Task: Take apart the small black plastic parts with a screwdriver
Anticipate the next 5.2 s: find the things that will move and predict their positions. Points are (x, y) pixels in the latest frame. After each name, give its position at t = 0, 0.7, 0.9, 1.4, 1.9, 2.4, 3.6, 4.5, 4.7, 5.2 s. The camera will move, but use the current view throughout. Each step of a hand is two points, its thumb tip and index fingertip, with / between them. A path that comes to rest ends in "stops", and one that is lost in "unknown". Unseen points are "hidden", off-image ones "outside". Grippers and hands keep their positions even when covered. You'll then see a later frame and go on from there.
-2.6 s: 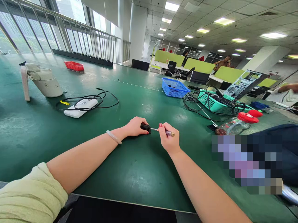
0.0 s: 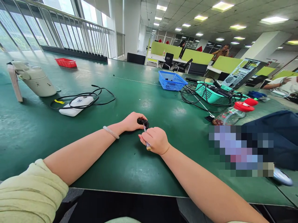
small screwdriver: (147, 138) (156, 129) (161, 126) (151, 130) (157, 126) (158, 119) (140, 92) (162, 119) (163, 119) (160, 119)
small round black insert: hidden hidden hidden hidden (146, 100) (146, 100) (135, 99) (156, 116) stops
right hand: (139, 134)/(145, 140) (151, 124)/(152, 131) (158, 120)/(157, 129) (145, 125)/(147, 132) (151, 125)/(151, 130) (153, 118)/(152, 119) (141, 87)/(140, 90) (161, 116)/(160, 120) (161, 115)/(161, 119) (157, 119)/(159, 112)

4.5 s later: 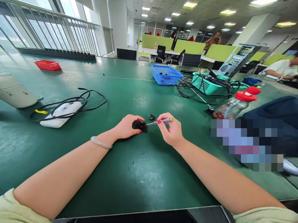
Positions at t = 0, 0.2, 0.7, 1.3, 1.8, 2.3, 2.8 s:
small screwdriver: (161, 121) (161, 121) (158, 121) (160, 118) (161, 122) (169, 115) (165, 114)
left hand: (142, 131)/(146, 122) (143, 131)/(146, 122) (144, 131)/(147, 124) (143, 131)/(147, 124) (144, 132)/(148, 122) (141, 122)/(147, 118) (139, 120)/(139, 122)
right hand: (159, 119)/(159, 123) (160, 118)/(159, 122) (155, 122)/(156, 113) (156, 118)/(160, 111) (162, 121)/(163, 115) (169, 115)/(172, 111) (166, 112)/(168, 110)

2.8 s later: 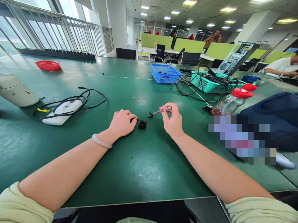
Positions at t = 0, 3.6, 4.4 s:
small screwdriver: (162, 111) (161, 118) (161, 118)
left hand: (136, 118)/(137, 119) (47, 128)/(48, 124) (46, 131)/(48, 125)

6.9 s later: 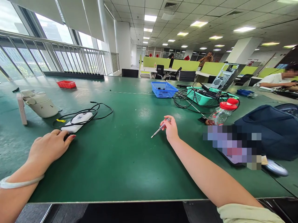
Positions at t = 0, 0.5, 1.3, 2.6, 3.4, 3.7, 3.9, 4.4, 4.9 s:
black plastic housing: (68, 136) (66, 137) (114, 135) (144, 131) stops
left hand: (73, 133)/(66, 134) (74, 135)/(66, 137) (110, 135)/(112, 131) (144, 135)/(147, 128) (145, 136)/(148, 127) (146, 137)/(148, 127) (146, 137)/(147, 131) (147, 136)/(147, 131) (147, 135)/(148, 133)
right hand: (163, 118)/(165, 117) (163, 118)/(165, 117) (153, 127)/(153, 121) (154, 126)/(155, 118) (155, 125)/(155, 117) (159, 122)/(163, 114) (156, 124)/(158, 116) (157, 124)/(158, 116) (155, 121)/(160, 119)

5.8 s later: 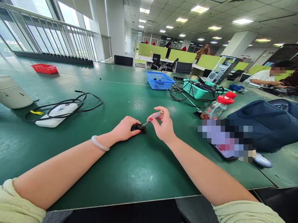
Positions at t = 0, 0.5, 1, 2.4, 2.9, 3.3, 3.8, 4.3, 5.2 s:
small screwdriver: (152, 118) (151, 117) (153, 118) (157, 116) (160, 114) (156, 117) (152, 118) (152, 120) (145, 126)
right hand: (150, 117)/(154, 110) (148, 116)/(152, 110) (149, 115)/(156, 112) (155, 115)/(158, 111) (159, 112)/(160, 108) (154, 115)/(158, 109) (150, 118)/(150, 110) (148, 120)/(150, 113) (145, 127)/(139, 122)

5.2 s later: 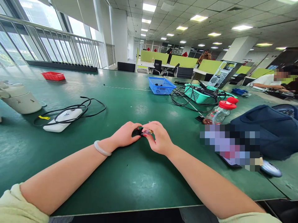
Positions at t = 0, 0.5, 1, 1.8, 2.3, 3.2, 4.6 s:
small screwdriver: (147, 132) (153, 127) (153, 125) (158, 122) (159, 122) stops
black plastic housing: (138, 131) (140, 132) (142, 131) (140, 132) (140, 136) (51, 138) (46, 140)
small round black insert: (150, 124) (150, 124) (149, 126) (147, 130) hidden hidden hidden
left hand: (140, 137)/(142, 130) (140, 137)/(142, 128) (141, 135)/(143, 128) (139, 134)/(136, 129) (143, 139)/(144, 135) (61, 137)/(58, 136) (48, 138)/(54, 127)
right hand: (147, 133)/(142, 128) (150, 127)/(151, 119) (152, 124)/(153, 122) (156, 120)/(158, 120) (160, 117)/(164, 117) stops

